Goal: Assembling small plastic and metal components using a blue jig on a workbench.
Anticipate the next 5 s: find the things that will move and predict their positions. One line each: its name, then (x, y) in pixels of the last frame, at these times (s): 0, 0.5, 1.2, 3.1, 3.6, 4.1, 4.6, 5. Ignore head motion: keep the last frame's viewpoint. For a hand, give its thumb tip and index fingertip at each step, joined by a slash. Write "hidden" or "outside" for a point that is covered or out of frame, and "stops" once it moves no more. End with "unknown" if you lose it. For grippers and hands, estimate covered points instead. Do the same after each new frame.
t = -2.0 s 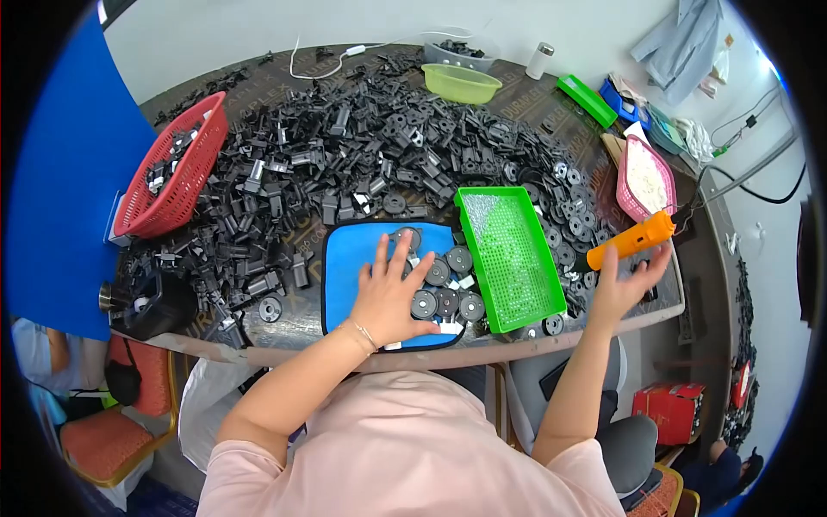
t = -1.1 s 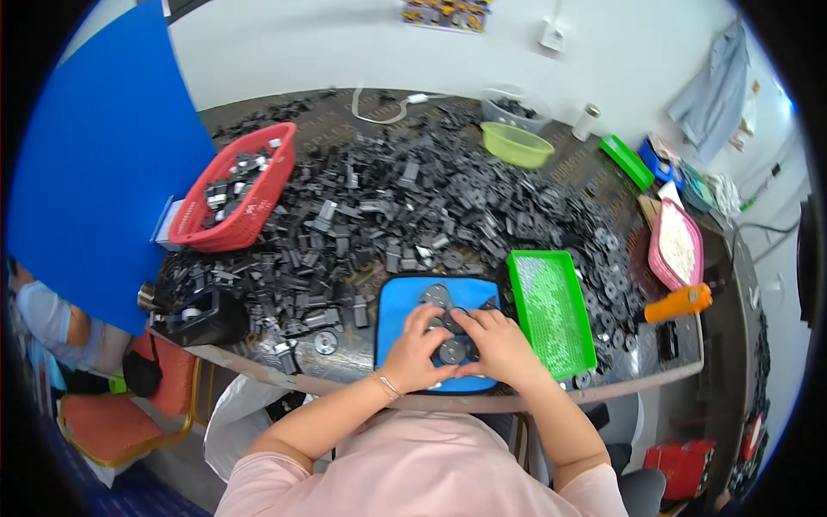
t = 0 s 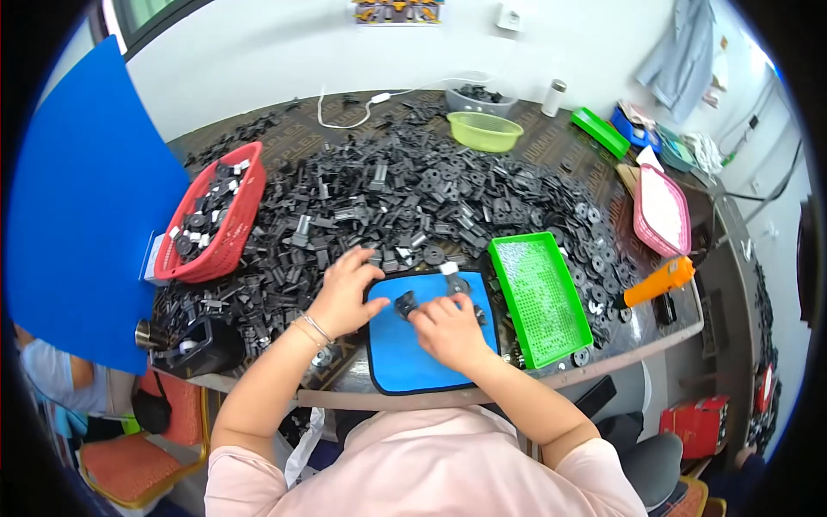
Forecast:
blue mat with black edge: (429, 336) (429, 336) (429, 336) (429, 336) (430, 330) (446, 319) (435, 325) (431, 336)
black wheel assembly with white cap: (455, 280) (428, 285) (379, 293) hidden hidden hidden hidden hidden
black wheel assembly with white cap: (407, 305) (406, 332) (406, 332) hidden hidden hidden hidden hidden
black bracket base half: hidden hidden hidden hidden hidden (432, 317) (436, 355) (412, 411)
black triangular bracket: hidden hidden hidden hidden hidden hidden (457, 229) (454, 267)
left hand: (384, 304)/(380, 279) (439, 300)/(462, 276) (367, 303)/(379, 273) (238, 274)/(227, 268) (364, 219)/(373, 208) (440, 329)/(436, 309) (437, 341)/(418, 336) (432, 395)/(409, 391)
right hand: (422, 335)/(415, 315) (444, 346)/(438, 313) (480, 302)/(495, 271) (436, 253)/(436, 234) (452, 390)/(445, 358) (451, 274)/(452, 256) (452, 232)/(457, 224) (464, 255)/(459, 252)

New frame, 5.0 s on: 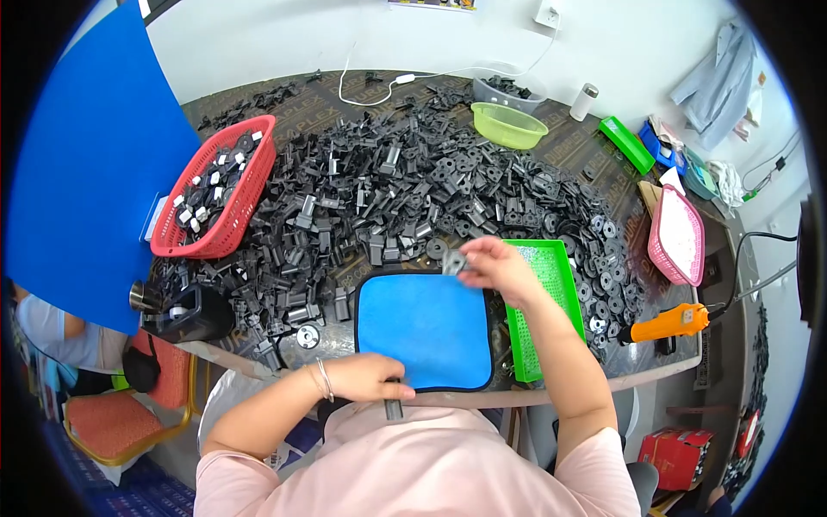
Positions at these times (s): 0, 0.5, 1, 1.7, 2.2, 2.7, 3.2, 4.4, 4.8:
black bracket base half: (393, 406) (408, 311) (408, 322) (415, 325) (428, 316) (437, 327) (437, 321) hidden hidden
black triangular bracket: (455, 262) (425, 306) (417, 318) (418, 320) (428, 312) (437, 320) (438, 316) (415, 324) (404, 329)
left hand: (415, 393)/(393, 384) (404, 288)/(415, 290) (394, 293)/(415, 298) (411, 324)/(415, 307) (422, 323)/(420, 301) (436, 339)/(437, 309) (431, 330)/(431, 303) (415, 331)/(416, 315) (415, 338)/(414, 323)
right hand: (467, 252)/(462, 247) (442, 314)/(444, 301) (431, 325)/(433, 314) (427, 331)/(429, 319) (442, 327)/(451, 310) (459, 328)/(466, 319) (456, 325)/(458, 302) (633, 202)/(646, 201) (648, 243)/(647, 246)

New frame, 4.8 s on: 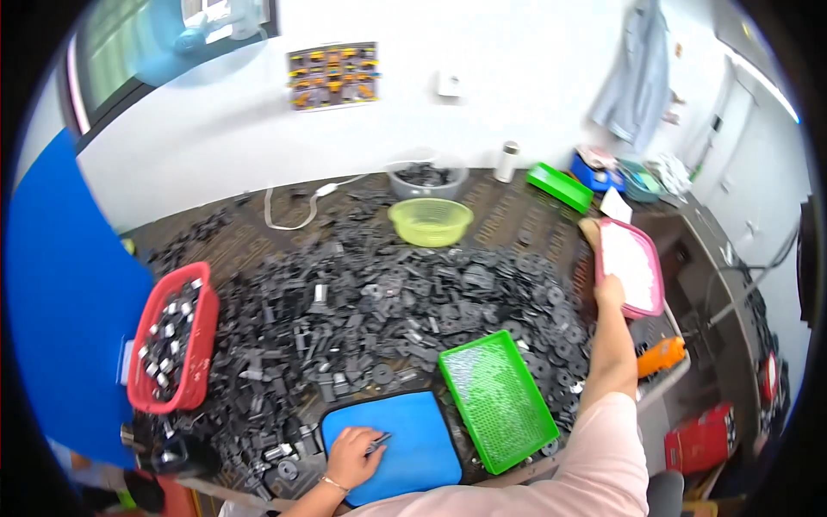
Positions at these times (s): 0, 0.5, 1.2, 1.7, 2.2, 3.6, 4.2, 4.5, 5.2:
pink basket of white caps: (629, 268) (574, 266) (568, 278) stops
black triangular bracket: (377, 443) (377, 441) (379, 441) (349, 428) (354, 443) (378, 449) stops
small white cap: hidden hidden hidden (467, 333) (387, 440) (399, 452) stops
black bracket base half: hidden hidden hidden hidden hidden hidden (314, 372) (297, 360) (349, 414)
black triangular bracket: hidden hidden hidden hidden hidden hidden hidden (382, 339) (365, 409)
left hand: (389, 450)/(385, 438) (383, 445)/(378, 434) (386, 445)/(381, 434) (360, 429)/(351, 421) (367, 449)/(359, 434) (334, 384)/(334, 374) (309, 379)/(310, 368) (290, 363)/(289, 354) (323, 382)/(354, 391)
right hand: (607, 283)/(607, 285) (575, 312)/(570, 303) (557, 279)/(557, 270) (466, 337)/(458, 322) (399, 439)/(391, 428) (385, 382)/(385, 363) (359, 367)/(358, 347) (391, 342)/(388, 332) (377, 402)/(379, 389)

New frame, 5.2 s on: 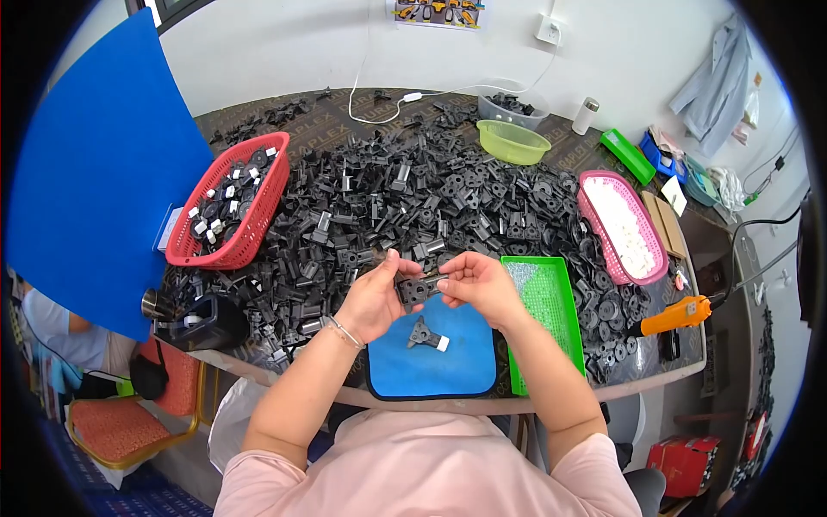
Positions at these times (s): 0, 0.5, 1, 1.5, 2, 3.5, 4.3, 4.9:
black bracket base half: (406, 290) (413, 297) (422, 301) hidden hidden hidden hidden hidden
black triangular bracket: (423, 288) (424, 296) (430, 295) (424, 304) (386, 303) (401, 309) (409, 280) hidden
small white cap: hidden hidden hidden hidden hidden hidden (423, 299) (451, 296)
left hand: (390, 249)/(416, 267) (404, 265)/(426, 273) (425, 307)/(429, 281) (412, 312)/(413, 293) (382, 309)/(382, 291) (400, 317)/(404, 302) (408, 290)/(411, 271) (426, 300)/(428, 297)
right hand: (438, 282)/(441, 270) (438, 292)/(446, 280) (441, 299)/(441, 281) (514, 238)/(514, 229) (599, 245)/(615, 230) (459, 320)/(445, 286) (427, 307)/(427, 293) (454, 307)/(451, 291)

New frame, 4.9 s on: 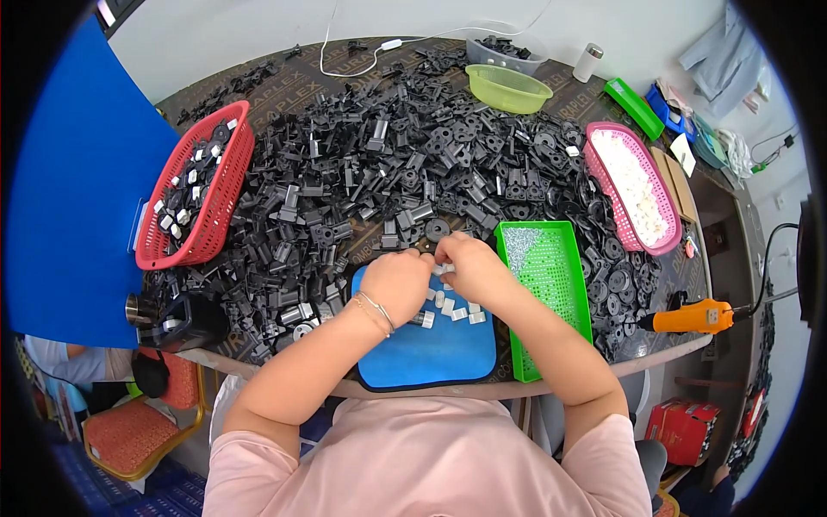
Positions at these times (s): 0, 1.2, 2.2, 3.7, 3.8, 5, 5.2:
small white cap: (442, 269) (409, 356) (412, 365) stops
black bracket base half: hidden (353, 273) (351, 277) (378, 274) (379, 274) hidden hidden
black triangular bracket: hidden hidden (425, 210) (386, 272) (387, 273) (371, 309) (370, 308)
left hand: (414, 274)/(417, 270) (396, 352)/(389, 325) (346, 272)/(345, 260) (351, 252)/(380, 254) (350, 253)/(381, 254) (362, 318)/(364, 296) (365, 318)/(366, 297)
right hand: (447, 278)/(443, 261) (434, 389)/(425, 338) (431, 221)/(426, 197) (408, 277)/(406, 258) (410, 276)/(409, 258) (442, 273)/(442, 258) (436, 280)/(434, 267)

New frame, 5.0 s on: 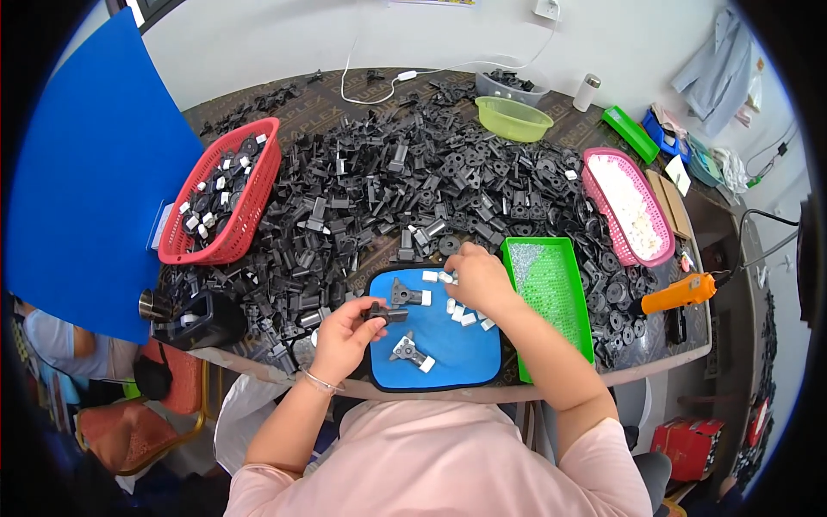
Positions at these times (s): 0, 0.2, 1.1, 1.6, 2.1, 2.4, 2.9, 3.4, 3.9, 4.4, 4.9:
black triangular bracket: (388, 314) (387, 313) (417, 321) (433, 324) (432, 335) stops
small white cap: (446, 277) (440, 286) (456, 313) (453, 329) (451, 342) stops
black bracket base half: hidden hidden hidden hidden hidden hidden (333, 287) (334, 284) (393, 298) (396, 304) (400, 311)
black triangular bracket: hidden hidden hidden hidden hidden hidden (450, 215) (472, 207) (443, 265) (410, 306) (413, 311)
left hand: (379, 323)/(381, 302) (382, 322)/(383, 303) (438, 340)/(441, 330) (425, 334)/(410, 316) (379, 339)/(371, 319) (359, 308)/(354, 285) (326, 288)/(322, 276) (335, 297)/(320, 280) (401, 321)/(392, 267) (402, 329)/(395, 275) (402, 334)/(400, 283)
right hand: (452, 285)/(453, 272) (448, 291)/(445, 280) (466, 327)/(458, 307) (452, 342)/(449, 318) (444, 281)/(436, 269) (443, 283)/(437, 272) (452, 226)/(450, 207) (478, 210)/(475, 199) (435, 272)/(432, 253) (417, 300)/(415, 287) (417, 302)/(426, 284)

